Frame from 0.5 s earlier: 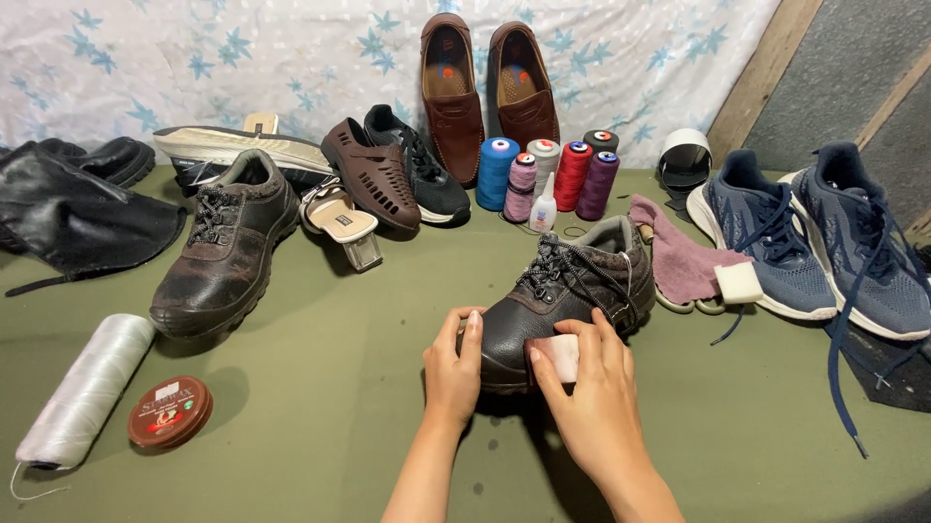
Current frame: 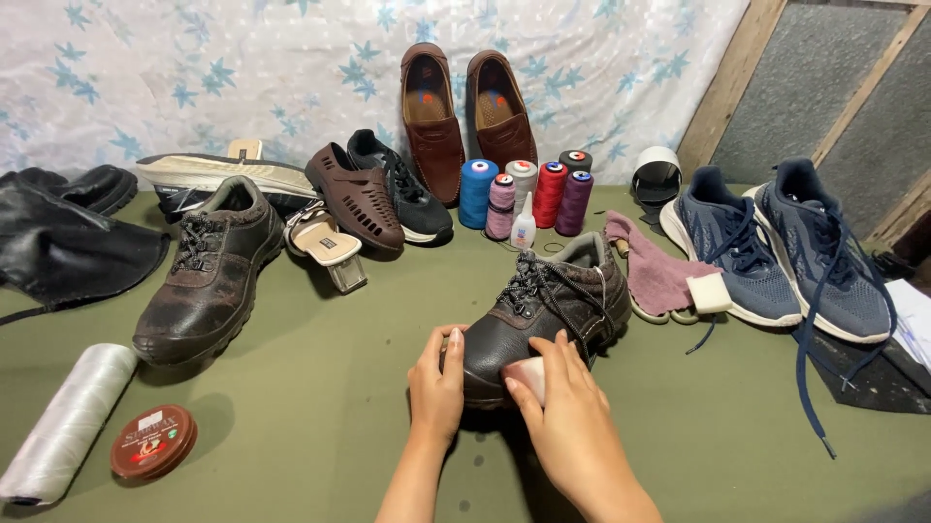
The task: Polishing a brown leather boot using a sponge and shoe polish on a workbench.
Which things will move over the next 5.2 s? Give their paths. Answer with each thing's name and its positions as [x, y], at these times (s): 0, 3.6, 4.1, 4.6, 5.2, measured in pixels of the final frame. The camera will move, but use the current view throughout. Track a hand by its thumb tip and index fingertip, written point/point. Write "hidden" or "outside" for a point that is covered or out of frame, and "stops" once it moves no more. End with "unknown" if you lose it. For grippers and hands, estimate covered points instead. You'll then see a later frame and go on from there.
white sponge stained with brown polish: [525, 378] hidden hidden hidden [504, 355]

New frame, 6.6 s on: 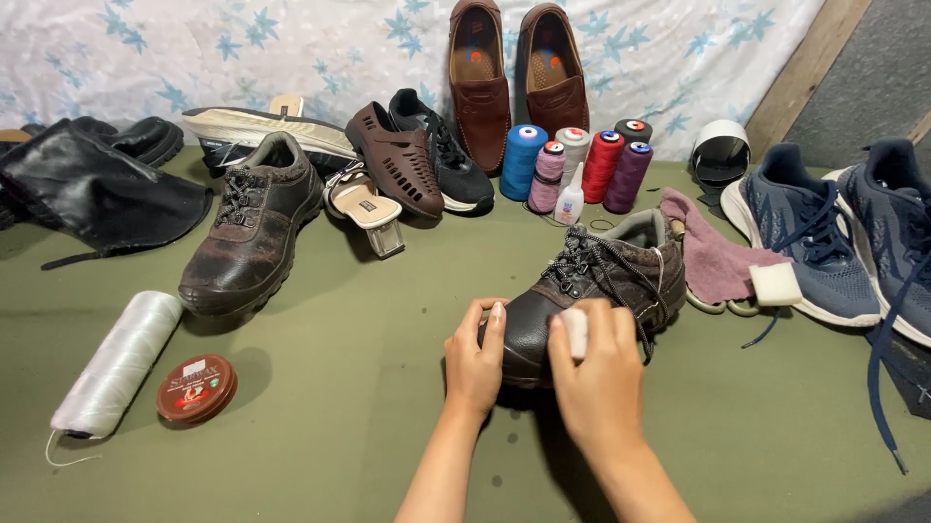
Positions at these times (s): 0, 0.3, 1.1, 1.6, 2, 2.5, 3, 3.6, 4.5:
white sponge stained with brown polish: [573, 331] [605, 342] [569, 362] [581, 367] [529, 379] [558, 368] [548, 370] [554, 360] [592, 367]
right hand: [557, 328]/[570, 320] [586, 334]/[599, 333] [556, 351]/[575, 343] [568, 351]/[583, 349] [525, 359]/[538, 354] [548, 350]/[561, 348] [538, 352]/[547, 347] [538, 343]/[550, 337] [573, 344]/[583, 345]

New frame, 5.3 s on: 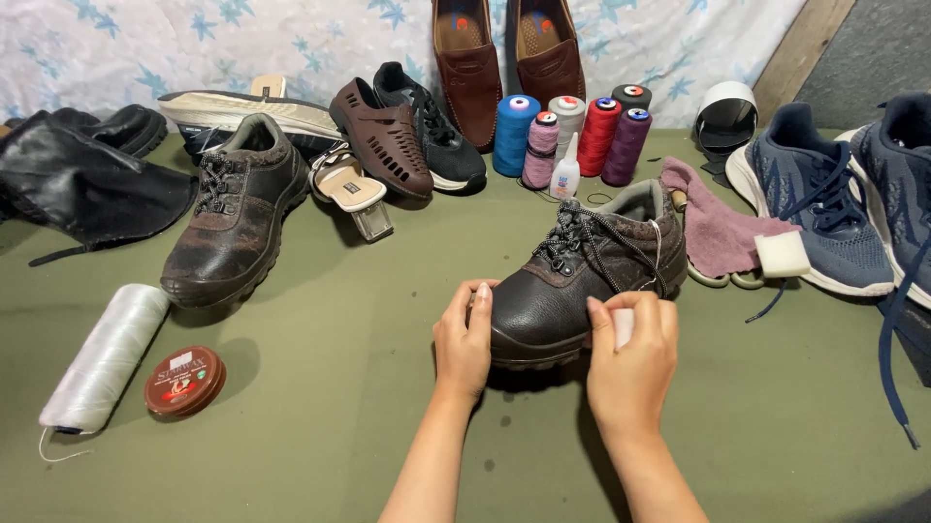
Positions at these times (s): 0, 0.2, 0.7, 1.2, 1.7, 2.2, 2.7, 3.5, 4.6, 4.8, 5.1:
dark brown leather lace-up boot: [583, 276] [581, 272] [584, 276] [595, 258] [588, 275] [579, 269] [587, 277] [588, 276] [580, 283] [577, 281] [593, 272]
white sponge stained with brown polish: [621, 325] [599, 306] [591, 342] [550, 278] [534, 338] [600, 285] [553, 350] [535, 345] [627, 272] [632, 263] [502, 313]
right hand: [595, 304]/[608, 311] [574, 286]/[587, 295] [566, 322]/[578, 327] [525, 261]/[543, 273] [507, 318]/[527, 328] [571, 270]/[590, 278] [526, 330]/[545, 338] [509, 328]/[531, 340] [596, 256]/[620, 264] [599, 245]/[623, 257] [479, 299]/[505, 310]

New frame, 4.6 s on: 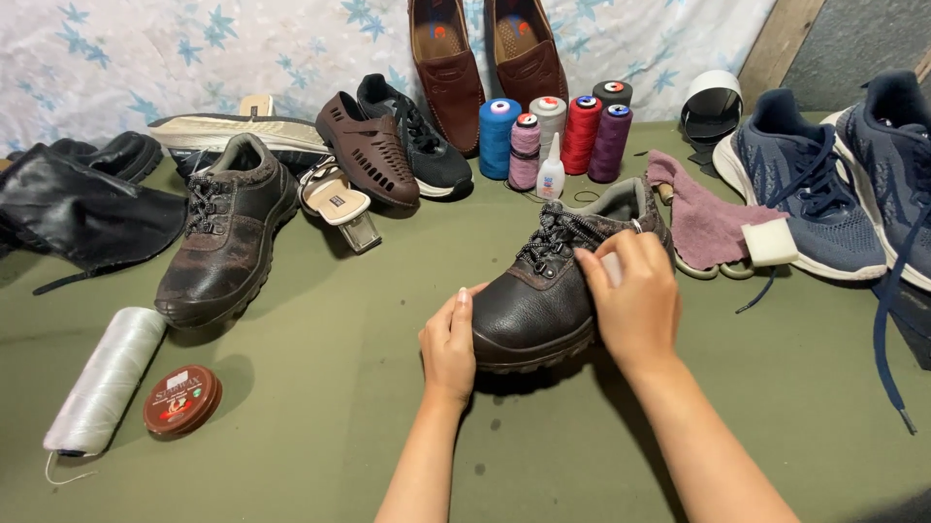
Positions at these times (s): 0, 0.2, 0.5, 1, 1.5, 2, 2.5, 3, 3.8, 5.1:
white sponge stained with brown polish: [611, 267] [616, 258] [487, 315] [615, 278] [503, 334] [553, 313] [527, 326] [604, 285] [586, 293] [619, 324]
right hand: [579, 253]/[604, 259] [582, 242]/[607, 253] [463, 302]/[490, 312] [579, 259]/[603, 272] [482, 314]/[504, 323] [527, 293]/[549, 304] [496, 308]/[522, 320] [575, 263]/[600, 278] [560, 277]/[580, 283] [597, 314]/[618, 308]

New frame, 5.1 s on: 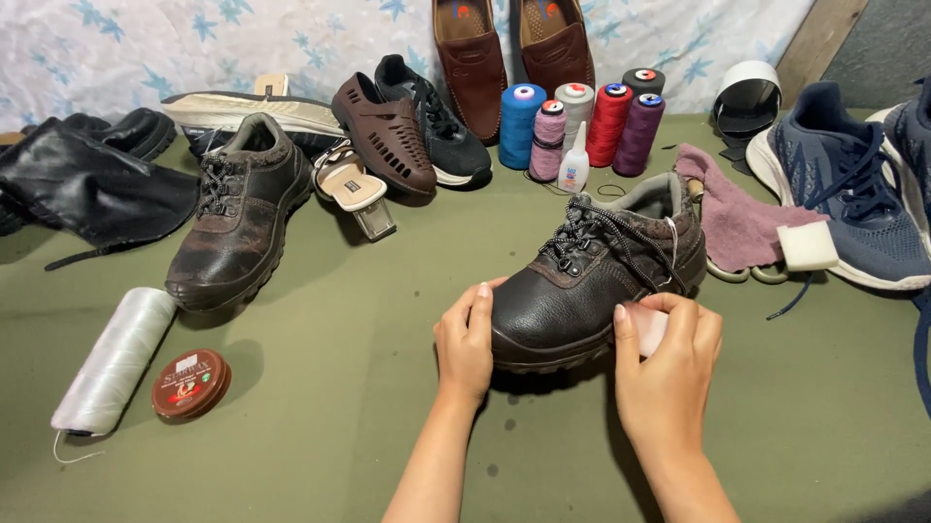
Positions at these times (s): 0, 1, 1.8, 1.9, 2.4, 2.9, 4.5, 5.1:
white sponge stained with brown polish: [646, 327] hidden [769, 298] [696, 299] [581, 340] [570, 295] [689, 336] [689, 336]
left hand: [482, 289]/[511, 285] [484, 289]/[510, 285] [487, 286]/[514, 279] [485, 286]/[512, 280] [488, 288]/[514, 280] [488, 291]/[513, 281] [535, 343]/[549, 313] unknown
right hand: [622, 315]/[644, 310] [487, 367]/[487, 360] [738, 279]/[760, 277] [671, 274]/[689, 271] [565, 320]/[573, 318] [559, 286]/[566, 290] [569, 361]/[599, 281] [565, 333]/[475, 306]

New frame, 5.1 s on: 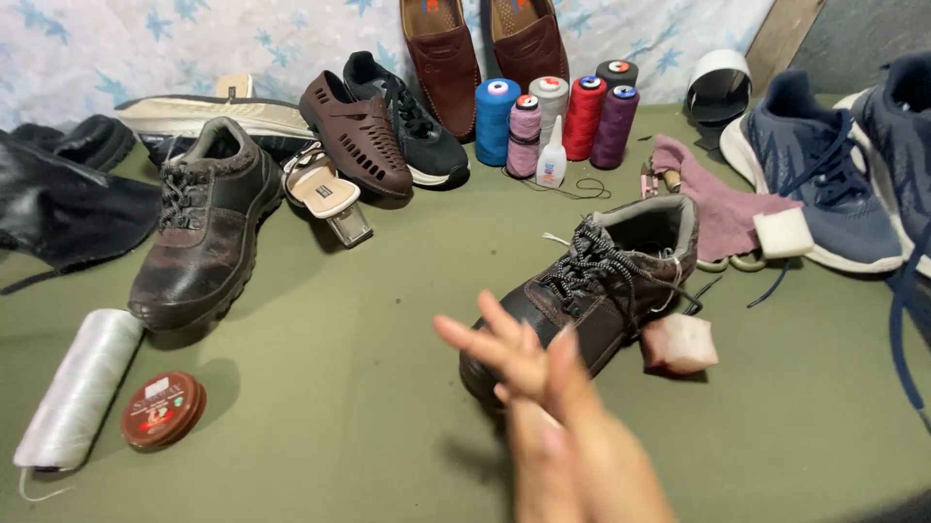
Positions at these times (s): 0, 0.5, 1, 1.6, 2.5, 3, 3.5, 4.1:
dark brown leather lace-up boot: [580, 298] [580, 298] [592, 305] [586, 265] [555, 262] [553, 263] [555, 262] [561, 260]
white sponge stained with brown polish: [678, 344] [678, 344] [709, 348] [561, 346] [526, 341] [520, 343] [508, 338] [513, 327]
right hand: [553, 353]/[459, 323] [707, 309]/[713, 271] [679, 344]/[726, 310] [550, 361]/[578, 309] [522, 357]/[520, 325] [521, 358]/[519, 333] [507, 346]/[509, 324] [508, 339]/[509, 312]

